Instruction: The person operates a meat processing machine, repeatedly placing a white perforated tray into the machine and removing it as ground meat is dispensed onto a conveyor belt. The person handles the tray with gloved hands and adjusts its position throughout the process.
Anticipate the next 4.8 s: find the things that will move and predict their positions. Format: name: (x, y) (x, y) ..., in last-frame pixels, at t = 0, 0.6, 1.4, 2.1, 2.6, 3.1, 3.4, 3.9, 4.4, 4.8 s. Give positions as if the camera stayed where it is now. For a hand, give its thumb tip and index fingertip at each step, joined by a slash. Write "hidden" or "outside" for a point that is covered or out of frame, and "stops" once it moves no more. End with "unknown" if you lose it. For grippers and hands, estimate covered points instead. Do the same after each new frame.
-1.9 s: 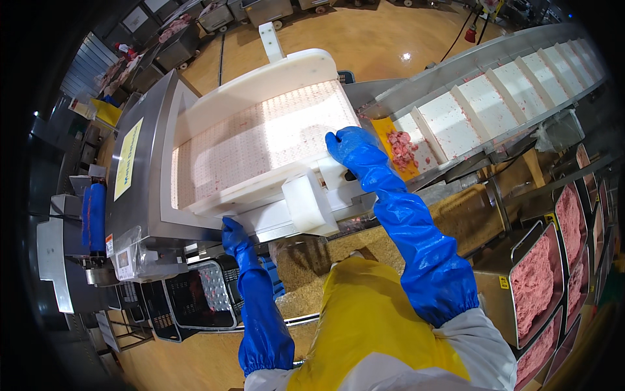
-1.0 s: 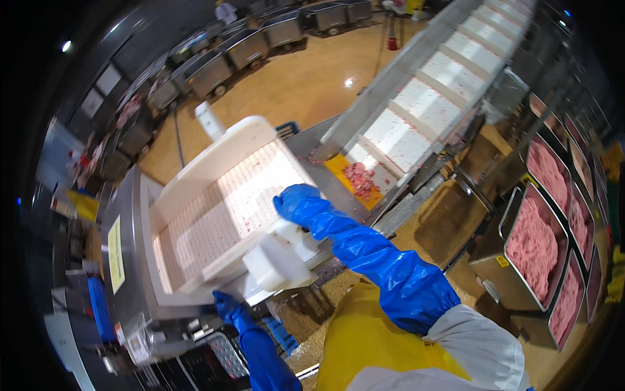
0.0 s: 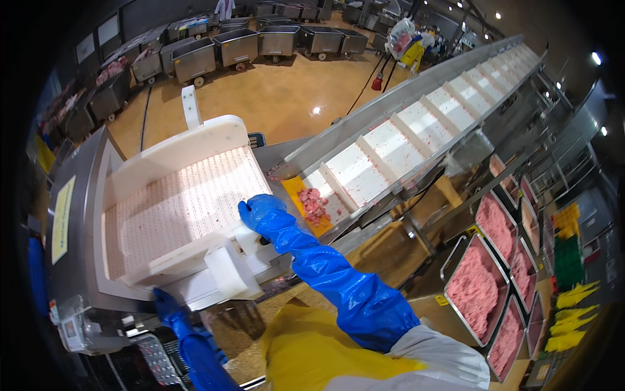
left hand: (156, 287)/(162, 298) (158, 287)/(165, 298) (159, 287)/(165, 295) (159, 288)/(165, 298) (155, 271)/(154, 281) (153, 285)/(156, 296) (151, 284)/(159, 298) (157, 288)/(164, 299) (160, 286)/(165, 296) (159, 281)/(144, 276)

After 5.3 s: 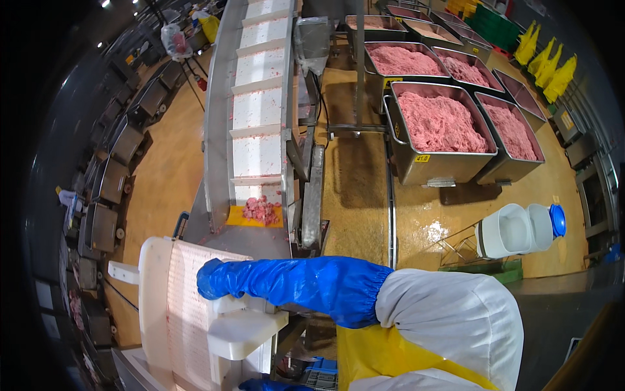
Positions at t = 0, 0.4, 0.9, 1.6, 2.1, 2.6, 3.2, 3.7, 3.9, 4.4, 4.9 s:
left hand: (242, 376)/(237, 383) (240, 381)/(256, 382) stops
right hand: (214, 285)/(214, 286) (204, 281)/(214, 277) stops

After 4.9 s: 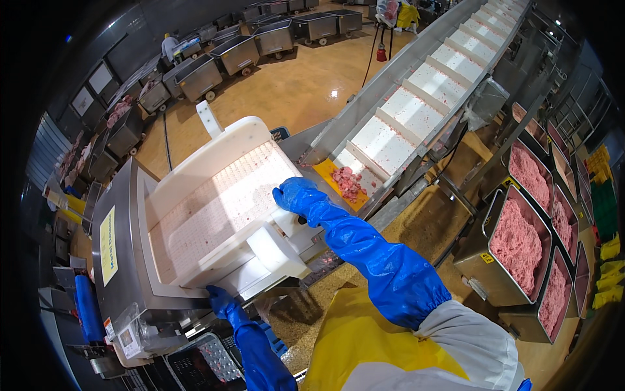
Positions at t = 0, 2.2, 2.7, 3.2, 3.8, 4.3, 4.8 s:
right hand: (277, 192)/(285, 195) (280, 190)/(288, 194) (284, 183)/(298, 188) (283, 185)/(296, 188) (280, 188)/(291, 192) (277, 190)/(286, 195) (277, 190)/(285, 195)

